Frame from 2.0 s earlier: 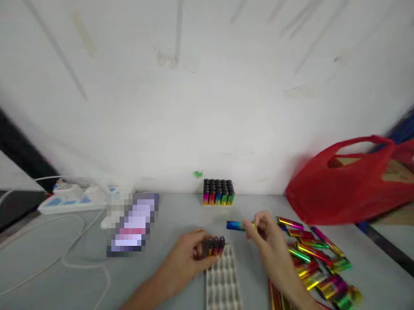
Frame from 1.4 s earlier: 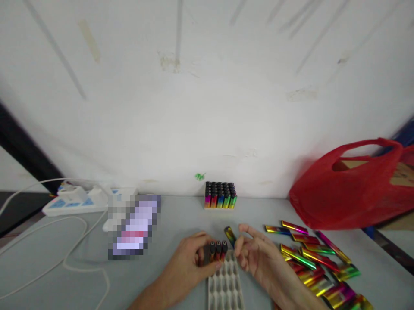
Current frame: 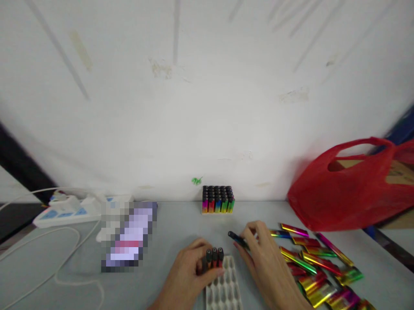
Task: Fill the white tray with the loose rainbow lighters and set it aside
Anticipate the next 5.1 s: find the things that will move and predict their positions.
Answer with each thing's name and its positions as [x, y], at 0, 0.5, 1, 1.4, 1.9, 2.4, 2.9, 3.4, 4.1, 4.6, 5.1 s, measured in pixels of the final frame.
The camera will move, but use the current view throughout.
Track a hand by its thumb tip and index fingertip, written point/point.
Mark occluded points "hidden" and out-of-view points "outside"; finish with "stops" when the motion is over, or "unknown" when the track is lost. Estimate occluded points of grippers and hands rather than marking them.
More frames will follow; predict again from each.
white plastic lighter tray: [223, 288] [221, 293] [221, 295] [220, 293] [221, 297] [221, 299] [221, 298] [221, 299] [222, 299] [220, 294] [220, 293]
blue and gold lighter: [239, 240] [246, 236] [246, 238] [242, 241] [241, 240] [240, 243] [233, 246] [225, 249] [225, 255] stops
blue and gold lighter: [280, 234] [280, 234] [280, 234] [280, 234] [280, 234] [280, 234] [280, 234] [280, 234] [273, 234] [250, 227] [245, 242]
right hand: [241, 243]/[239, 244] [246, 221]/[242, 246] [244, 222]/[251, 255] [240, 231]/[245, 260] [240, 225]/[242, 255] [236, 233]/[244, 259] unknown

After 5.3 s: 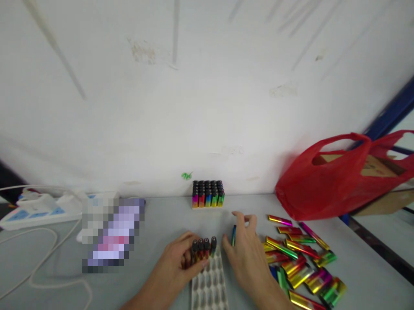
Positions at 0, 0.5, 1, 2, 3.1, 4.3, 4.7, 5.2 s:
blue and gold lighter: [234, 235] [220, 242] [217, 238] [237, 227] [235, 231] [231, 235] [233, 232] [225, 239]
left hand: [208, 261]/[207, 259] [208, 261]/[206, 259] [208, 263]/[209, 257] [207, 263]/[207, 258] [209, 262]/[207, 259] [207, 263]/[206, 238] stops
right hand: [232, 236]/[231, 219] [231, 236]/[222, 223] [219, 247]/[214, 240] [228, 224]/[228, 221] [231, 223]/[238, 245] [227, 227]/[232, 247] [233, 215]/[224, 230] [230, 219]/[223, 227]

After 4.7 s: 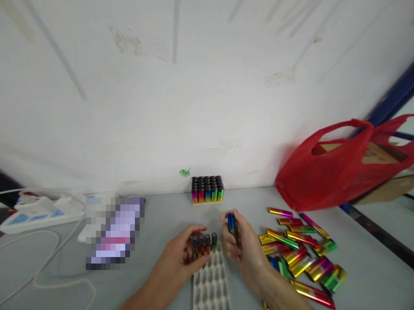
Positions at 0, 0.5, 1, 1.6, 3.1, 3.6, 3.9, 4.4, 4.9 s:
white plastic lighter tray: [210, 280] [210, 279] [210, 279] [210, 278] [210, 278] [214, 277] [216, 275] [217, 274] [219, 269]
blue and gold lighter: [214, 242] [213, 241] [214, 241] [213, 244] [214, 242] [211, 239] [209, 238] [208, 238] [203, 241]
blue and gold lighter: [232, 226] [223, 233] [220, 240] [218, 243] [220, 241] [216, 235] [214, 234] [212, 233] [207, 234]
magenta and gold lighter: [280, 212] [280, 212] [280, 212] [280, 212] [241, 219] [231, 221] [227, 214] [230, 218] [232, 227]
left hand: [209, 256]/[207, 233] [210, 255]/[207, 233] [210, 255]/[208, 237] [210, 256]/[209, 239] [208, 256]/[207, 237] [207, 253]/[205, 235] [205, 254]/[203, 233] [203, 252]/[201, 227] [213, 297]/[203, 217]
right hand: [232, 209]/[224, 224] [229, 213]/[223, 222] [221, 231]/[216, 231] [219, 236]/[215, 235] [244, 221]/[237, 213] [233, 224]/[230, 228] [228, 213]/[226, 220] [231, 205]/[226, 225] [229, 210]/[235, 237]

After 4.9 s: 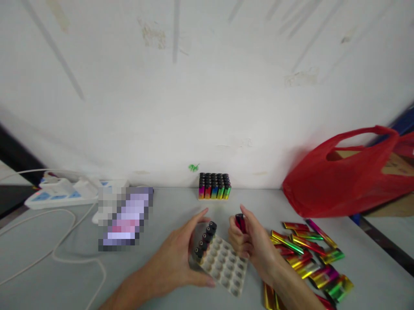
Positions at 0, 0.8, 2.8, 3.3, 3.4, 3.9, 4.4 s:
white plastic lighter tray: [222, 263] [221, 253] [219, 248] [219, 250] [219, 249] [217, 249] [223, 249]
magenta and gold lighter: [241, 223] [238, 225] hidden [218, 230] stops
magenta and gold lighter: [322, 233] [322, 233] [322, 233] [322, 233] [322, 233] [322, 233] [298, 220]
pile of loose rainbow lighters: [308, 262] [308, 262] [308, 262] [308, 262] [308, 262] [308, 262] [296, 258]
left hand: [215, 289]/[209, 212] [211, 275]/[212, 219] [213, 274]/[214, 226] [213, 273]/[211, 237] stops

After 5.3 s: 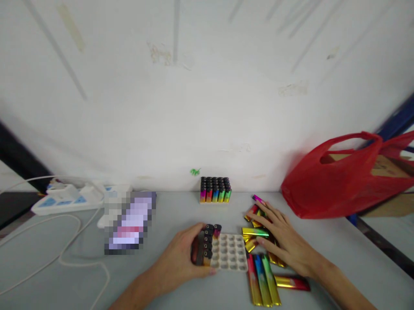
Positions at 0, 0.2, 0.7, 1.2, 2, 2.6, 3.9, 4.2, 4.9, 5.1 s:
red and gold lighter: [254, 279] [254, 279] [263, 264] [266, 265] [235, 214] [242, 218] [235, 220] [227, 224] [225, 227] [226, 231]
pile of loose rainbow lighters: [268, 245] [267, 247] [277, 240] [277, 236] [283, 237] stops
left hand: [217, 276]/[214, 242] [218, 277]/[213, 244] [217, 276]/[213, 244] [218, 276]/[212, 245] [217, 278]/[211, 246] [219, 276]/[212, 246] [217, 279]/[219, 233] [216, 278]/[218, 235] [217, 279]/[217, 240] [218, 278]/[218, 238]
right hand: [258, 238]/[250, 215] [258, 263]/[253, 229] [268, 268]/[253, 238] [265, 265]/[264, 257] [235, 201]/[236, 223] [239, 208]/[245, 233] [235, 208]/[227, 218] [224, 216]/[219, 216] [224, 222]/[220, 226] [234, 215]/[226, 223]

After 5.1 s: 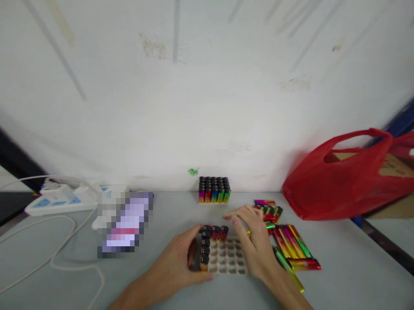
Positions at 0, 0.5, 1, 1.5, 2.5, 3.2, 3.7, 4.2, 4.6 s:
magenta and gold lighter: [215, 232] [215, 233] [216, 234] [215, 233] [214, 231] [212, 229] [211, 228] [211, 225] [211, 225]
red and gold lighter: [224, 233] [224, 234] [224, 234] [224, 233] [222, 232] [220, 227] [220, 225] stops
magenta and gold lighter: [265, 202] [261, 201] [232, 217] [248, 214] [251, 219] [246, 222] [226, 230] [215, 234] [215, 233]
left hand: [215, 283]/[216, 241] [215, 282]/[216, 239] [215, 282]/[216, 240] [214, 282]/[216, 240] [215, 279]/[214, 228] [213, 270]/[210, 221] [214, 269]/[211, 222] [213, 268]/[214, 226] [213, 268]/[213, 228]
right hand: [232, 217]/[224, 225] [251, 209]/[254, 199] [238, 218]/[228, 215] [240, 207]/[242, 212] [248, 204]/[252, 233] [242, 208]/[243, 234] [220, 225]/[221, 231] [214, 240]/[212, 233] [215, 238]/[213, 235]

